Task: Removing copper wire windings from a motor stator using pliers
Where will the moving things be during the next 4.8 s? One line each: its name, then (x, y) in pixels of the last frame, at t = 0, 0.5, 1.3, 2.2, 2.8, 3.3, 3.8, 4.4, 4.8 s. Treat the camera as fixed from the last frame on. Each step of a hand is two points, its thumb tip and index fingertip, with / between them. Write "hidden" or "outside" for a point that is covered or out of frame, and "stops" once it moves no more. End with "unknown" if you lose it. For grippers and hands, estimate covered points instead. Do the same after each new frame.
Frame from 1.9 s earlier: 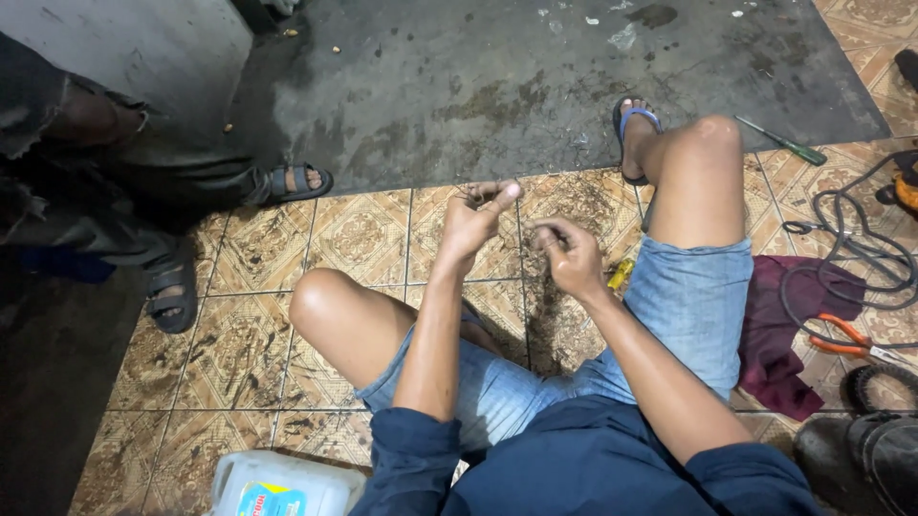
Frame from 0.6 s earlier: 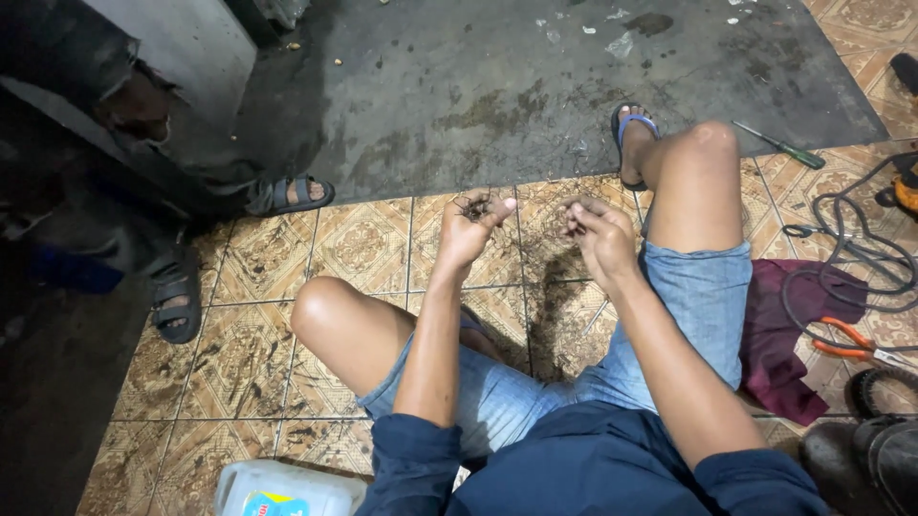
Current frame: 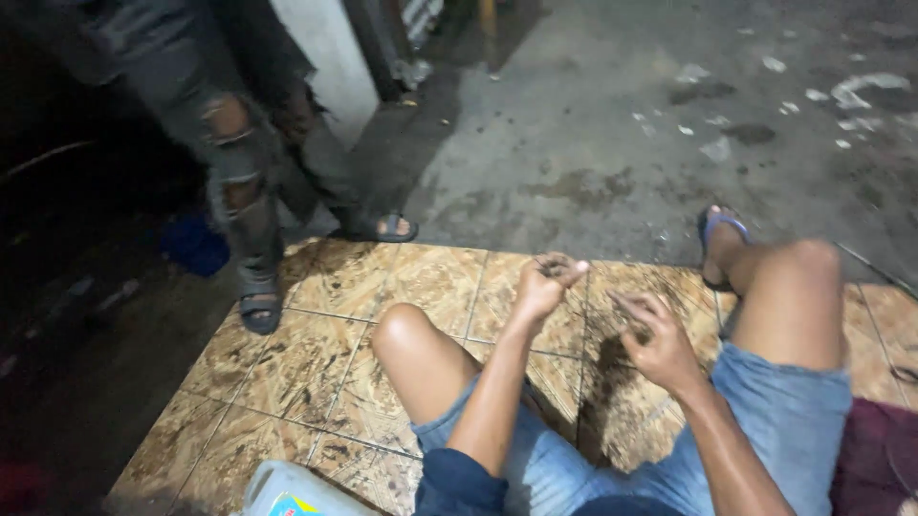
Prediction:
small tangled bundle of copper wire: (554, 267) (558, 277) (575, 285) (586, 291) (588, 293) (594, 296) (548, 273) (554, 273) (559, 278)
left hand: (585, 277)/(577, 270) (591, 279)/(585, 282) (600, 279)/(586, 279) (620, 302)/(585, 290) (615, 294)/(607, 298) (623, 302)/(604, 292) (564, 253)/(573, 270) (578, 262)/(583, 283) (583, 275)/(582, 298)
right hand: (620, 332)/(614, 305) (646, 312)/(636, 294) (721, 299)/(708, 294) (717, 307)/(731, 306) (719, 298)/(732, 293) (635, 318)/(639, 299) (700, 296)/(692, 295) (595, 354)/(615, 324) (616, 328)/(629, 320)

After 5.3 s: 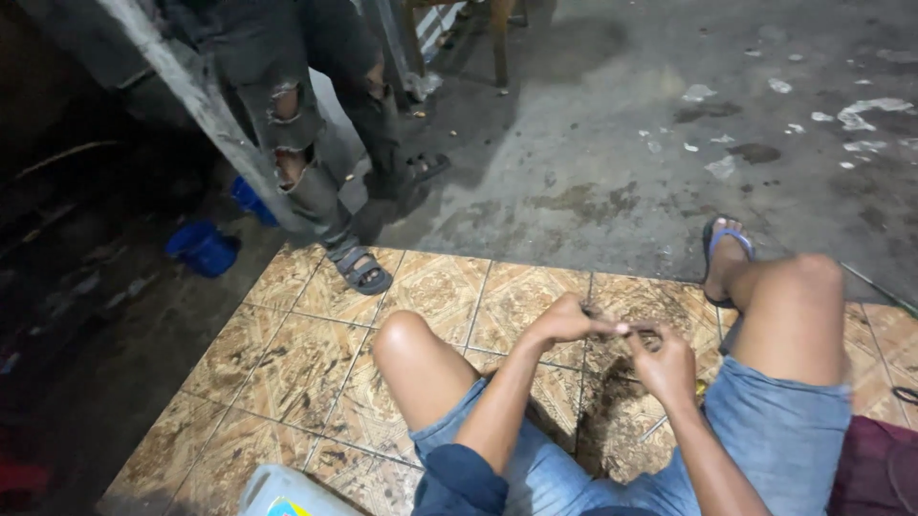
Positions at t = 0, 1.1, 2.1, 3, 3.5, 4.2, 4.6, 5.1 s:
small tangled bundle of copper wire: (590, 311) (571, 297) (577, 297) (561, 292) (546, 286) (539, 281) (554, 288) (555, 287)
left hand: (617, 333)/(603, 329) (607, 308)/(601, 307) (597, 299)/(592, 316) (599, 288)/(566, 286) (565, 272)/(565, 290) (551, 263)/(565, 289) (574, 275)/(581, 301) (579, 279)/(578, 305)
right hand: (623, 340)/(631, 336) (622, 334)/(633, 325) (659, 311)/(643, 302) (596, 354)/(595, 316) (582, 343)/(578, 325) (589, 334)/(604, 311) (581, 363)/(585, 336) (582, 353)/(577, 344)

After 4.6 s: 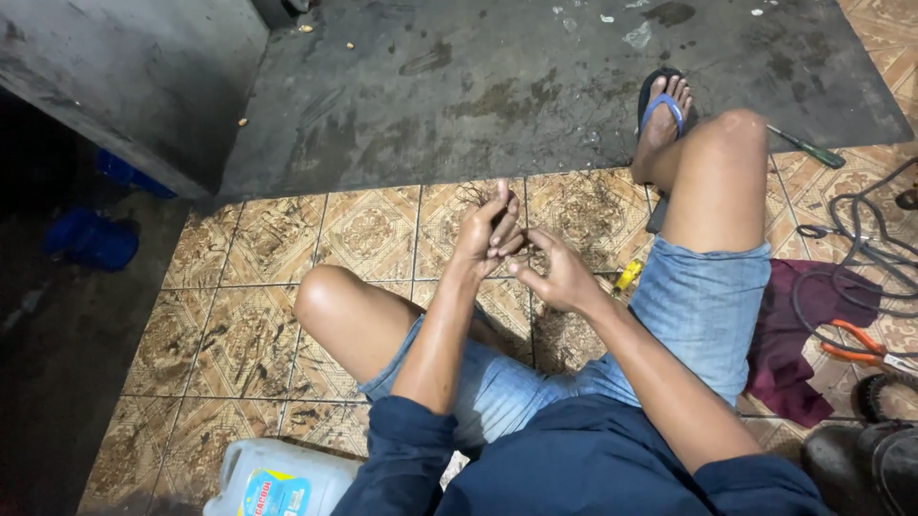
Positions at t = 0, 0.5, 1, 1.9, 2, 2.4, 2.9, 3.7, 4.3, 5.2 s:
small tangled bundle of copper wire: (478, 202) (479, 200) (468, 192) (506, 203) (521, 211) (543, 226) (554, 240) (559, 233) (570, 236) (568, 234)
left hand: (497, 183)/(508, 211) (502, 186)/(506, 215) (481, 175)/(494, 202) (523, 195)/(527, 216) (532, 201)/(535, 221) (553, 226)/(554, 240) (567, 257)/(572, 258) (582, 253)/(570, 248) (584, 272)/(578, 261) (571, 259)/(563, 258)
right hand: (519, 273)/(520, 245) (521, 263)/(515, 254) (522, 250)/(517, 236) (560, 207)/(531, 220) (567, 206)/(537, 215) (558, 213)/(545, 223) (557, 205)/(544, 214) (611, 198)/(599, 211) (607, 203)/(590, 219) (576, 204)/(577, 204)

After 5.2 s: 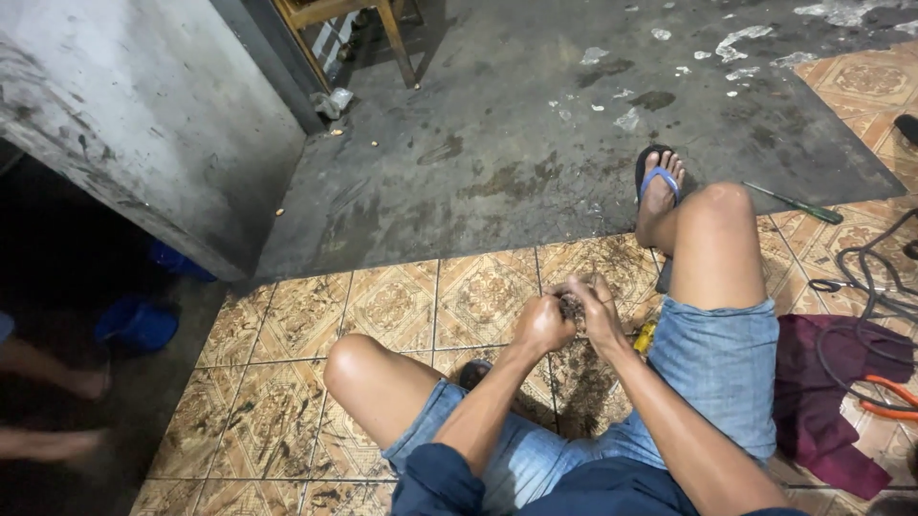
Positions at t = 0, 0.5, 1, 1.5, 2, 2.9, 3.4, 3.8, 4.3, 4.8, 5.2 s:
small tangled bundle of copper wire: (569, 305) (562, 314) (564, 306) (560, 300) (564, 311) (563, 304) (568, 316) (560, 310) (549, 306) (528, 308) (531, 309)
left hand: (574, 328)/(567, 328) (583, 335)/(578, 333) (565, 330)/(561, 325) (561, 312)/(555, 324) (569, 341)/(551, 328) (586, 325)/(569, 315) (588, 338)/(570, 324) (580, 333)/(572, 328) (557, 323)/(550, 326) (533, 320)/(526, 316) (548, 321)/(522, 329)
right hand: (574, 277)/(576, 278) (567, 280)/(568, 289) (559, 287)/(572, 289) (533, 301)/(560, 289) (572, 286)/(573, 297) (577, 269)/(573, 280) (588, 269)/(581, 289) (574, 273)/(561, 296) (550, 279)/(559, 284) (548, 280)/(578, 244) (562, 269)/(577, 245)

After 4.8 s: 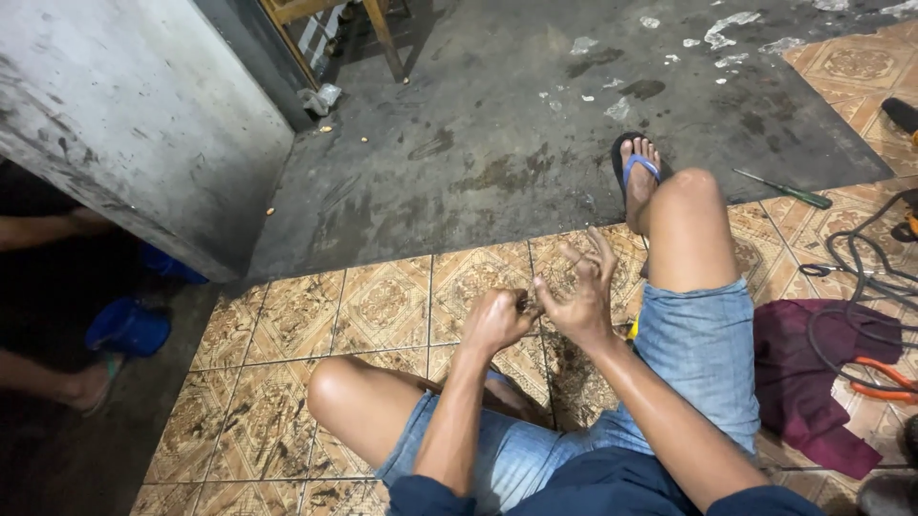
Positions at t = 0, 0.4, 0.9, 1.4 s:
small tangled bundle of copper wire: (522, 304) (524, 305) (504, 304) (481, 286)
left hand: (527, 316)/(520, 312) (542, 316)/(517, 326) (531, 298)/(508, 317) (511, 272)/(504, 300)
right hand: (541, 276)/(569, 239) (554, 264)/(568, 239) (541, 282)/(518, 272) (530, 304)/(528, 305)

